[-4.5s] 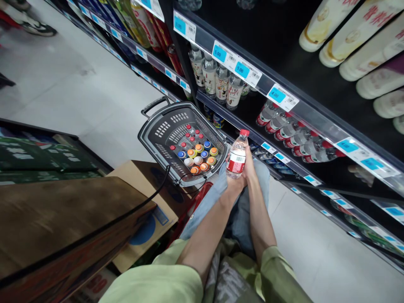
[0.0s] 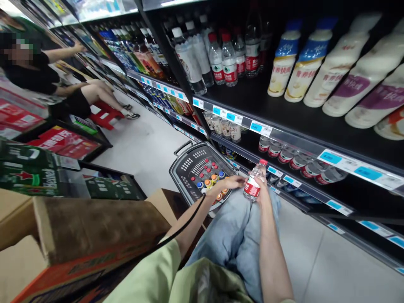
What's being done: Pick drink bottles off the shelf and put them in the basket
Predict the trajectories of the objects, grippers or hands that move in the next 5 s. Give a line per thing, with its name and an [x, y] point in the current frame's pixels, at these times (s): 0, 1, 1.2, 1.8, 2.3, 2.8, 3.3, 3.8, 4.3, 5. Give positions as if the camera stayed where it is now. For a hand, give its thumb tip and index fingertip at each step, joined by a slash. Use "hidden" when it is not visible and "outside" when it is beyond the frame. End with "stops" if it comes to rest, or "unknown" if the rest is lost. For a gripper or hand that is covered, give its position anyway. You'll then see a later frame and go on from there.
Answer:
small water bottle with red cap and red-white label: [255, 181] [220, 164] [206, 163] [199, 172] [202, 178] [202, 172] [196, 173] stops
left hand: [247, 182]/[246, 182] [221, 155]/[215, 158] [207, 156]/[202, 156] [198, 169]/[195, 167] [203, 172]/[202, 172] [204, 171]/[202, 170] [223, 168]/[225, 170] [243, 195]/[241, 184] [247, 193]/[243, 182] [247, 195]/[245, 184]
right hand: [252, 177]/[256, 166] [237, 175]/[238, 172] [237, 175]/[238, 173] [238, 174]/[237, 175] [236, 175]/[235, 175] [237, 174]/[237, 175] [237, 182]/[235, 182] [241, 194]/[235, 184] [241, 179]/[237, 179] [218, 66]/[221, 50]

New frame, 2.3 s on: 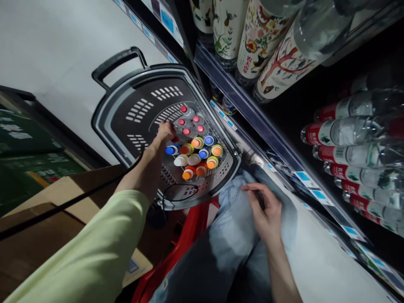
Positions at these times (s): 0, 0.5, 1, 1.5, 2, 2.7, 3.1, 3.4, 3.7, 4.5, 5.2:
small water bottle with red cap and red-white label: [173, 135] [172, 129] [160, 129] [160, 129] [160, 129] [160, 129] [160, 129] [160, 129] [160, 129] [160, 129] hidden
water bottle with red cap and red-white label: hidden hidden hidden hidden hidden hidden hidden hidden hidden [204, 165] [157, 118]
left hand: [174, 130]/[173, 128] [177, 134]/[172, 128] [220, 162]/[222, 160] [252, 225]/[249, 199] [254, 211]/[250, 189] [250, 204]/[249, 184] unknown
right hand: [249, 192]/[246, 189] [250, 188]/[248, 185] [243, 190]/[237, 185] [246, 220]/[239, 199] [281, 254]/[262, 231] unknown

